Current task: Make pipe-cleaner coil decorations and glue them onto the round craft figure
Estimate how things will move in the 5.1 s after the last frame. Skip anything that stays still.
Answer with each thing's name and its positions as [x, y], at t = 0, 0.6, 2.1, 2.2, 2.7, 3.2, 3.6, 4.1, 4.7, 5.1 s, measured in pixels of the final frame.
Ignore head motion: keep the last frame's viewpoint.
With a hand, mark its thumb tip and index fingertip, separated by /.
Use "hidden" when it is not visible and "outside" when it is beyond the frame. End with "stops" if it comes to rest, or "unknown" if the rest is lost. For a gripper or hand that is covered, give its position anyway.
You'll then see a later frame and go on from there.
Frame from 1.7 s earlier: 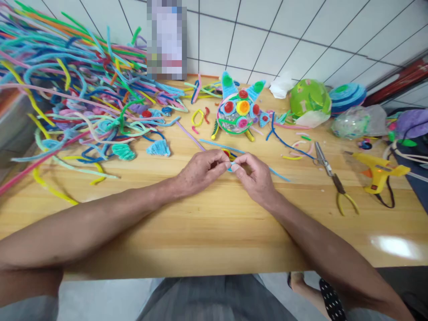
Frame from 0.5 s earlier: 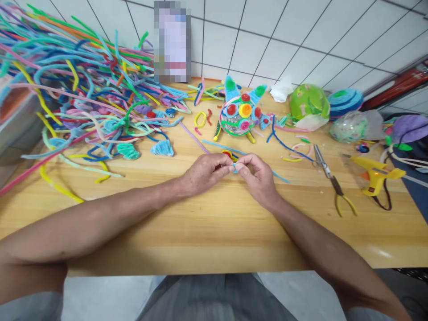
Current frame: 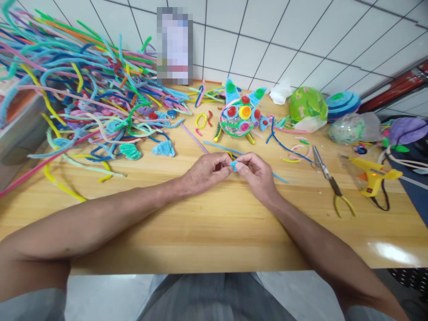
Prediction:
small light blue pipe-cleaner coil: [234, 166] [237, 159] [227, 150] [228, 145] [227, 105] [244, 78] [247, 88] stops
yellow hot glue gun: [373, 175] [373, 175] hidden [401, 140] [337, 80] [332, 84] [326, 89] [322, 90] stops
left hand: [234, 170]/[228, 174] [237, 162]/[230, 166] [231, 148]/[223, 152] [231, 144]/[223, 149] [229, 101]/[219, 117] [250, 74]/[234, 97] [254, 81]/[235, 103] [254, 84]/[235, 105] [257, 80]/[236, 103] [255, 79]/[235, 102]

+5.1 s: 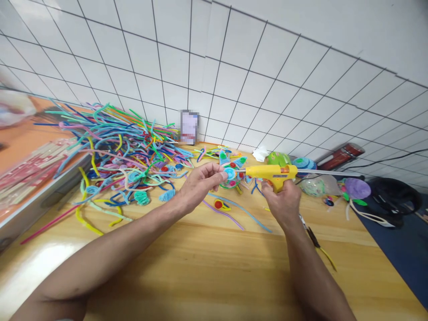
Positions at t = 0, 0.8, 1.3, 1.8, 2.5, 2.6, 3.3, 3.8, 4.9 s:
small light blue pipe-cleaner coil: [230, 174] [230, 173] [230, 174] [230, 174] [229, 172] [229, 172] [228, 170] [229, 171] [220, 161]
yellow hot glue gun: [274, 173] [274, 173] [274, 173] [274, 172] [274, 173] [274, 173] [273, 174] [274, 173] [343, 206]
left hand: [233, 174]/[224, 178] [233, 173]/[224, 178] [233, 174]/[224, 178] [233, 174]/[224, 178] [230, 173]/[223, 177] [230, 172]/[223, 177] [230, 173]/[223, 176] [232, 172]/[223, 177] [223, 164]/[214, 164]
right hand: [265, 181]/[272, 187] [264, 181]/[272, 188] [264, 180]/[271, 188] [263, 180]/[271, 187] [263, 181]/[270, 186] [263, 180]/[269, 186] [263, 181]/[269, 186] [263, 180]/[270, 187] [332, 207]/[335, 208]

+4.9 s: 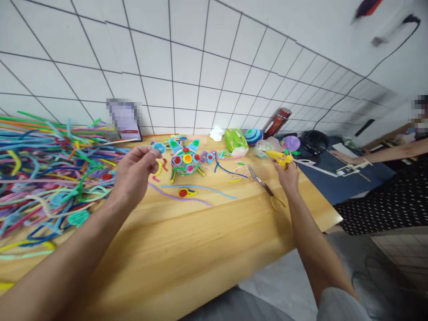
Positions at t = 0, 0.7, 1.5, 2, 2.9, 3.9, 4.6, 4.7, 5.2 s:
small light blue pipe-cleaner coil: [160, 148] [159, 160] [163, 154] [167, 157] stops
yellow hot glue gun: [282, 159] [277, 169] stops
left hand: [164, 151]/[156, 154] [158, 162]/[156, 164] [162, 156]/[160, 159] [166, 158]/[163, 159] [165, 159]/[165, 161] [166, 159]/[165, 162] stops
right hand: [275, 162]/[278, 163] [276, 174]/[284, 174] [186, 166]/[195, 151] [189, 168]/[195, 153] stops

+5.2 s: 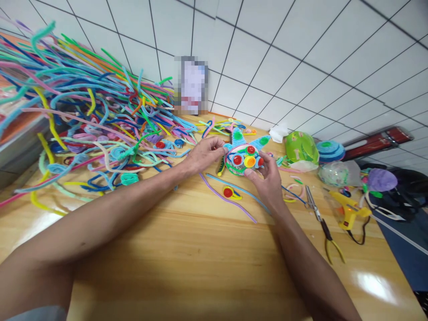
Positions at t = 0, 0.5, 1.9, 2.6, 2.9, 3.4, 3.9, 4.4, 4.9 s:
left hand: [227, 149]/[223, 152] [230, 149]/[223, 154] [230, 151]/[220, 156] [233, 152]/[222, 157] [232, 155]/[224, 154] [234, 166]/[227, 161] [234, 168]/[229, 156] [233, 169]/[228, 154] [229, 138]/[221, 136]
right hand: [244, 169]/[255, 153] [244, 170]/[256, 154] [243, 170]/[255, 153] [243, 170]/[255, 154] [250, 169]/[257, 153] [267, 164]/[256, 157] [263, 162]/[254, 153] [264, 163]/[254, 153] [332, 153]/[310, 146]

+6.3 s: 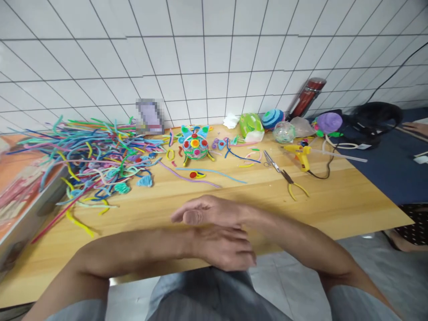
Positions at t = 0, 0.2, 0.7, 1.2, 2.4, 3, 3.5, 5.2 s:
left hand: [243, 259]/[245, 256] [237, 232]/[233, 233] [237, 222]/[233, 223] [237, 221]/[234, 223] [237, 219]/[231, 222] [237, 221]/[231, 223] [237, 222]/[234, 224] [217, 193]/[214, 197]
right hand: [183, 219]/[180, 216] [233, 192]/[231, 190] [272, 182]/[271, 185] [270, 182]/[269, 184] [268, 177]/[267, 176] [279, 143]/[278, 141] [271, 144]/[270, 147] unknown

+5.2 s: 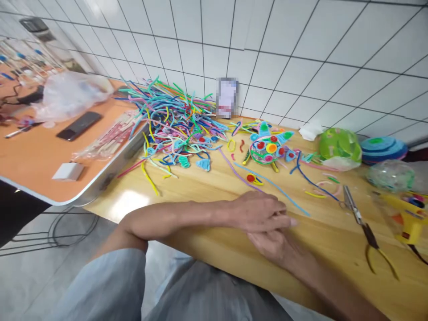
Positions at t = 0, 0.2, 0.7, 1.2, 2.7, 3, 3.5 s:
long light blue pipe cleaner: [274, 185] [274, 185] [274, 185] [274, 185] [264, 181] [255, 181] [256, 184]
long lilac pipe cleaner: [243, 181] [243, 181] [243, 181] [248, 184] [227, 174] [226, 176] [222, 169]
left hand: [297, 227]/[280, 221] [251, 180]/[250, 181] [224, 160]/[228, 159] [224, 164]/[228, 164] [212, 153]/[216, 153] [224, 152]/[224, 153] [234, 179]/[230, 185]

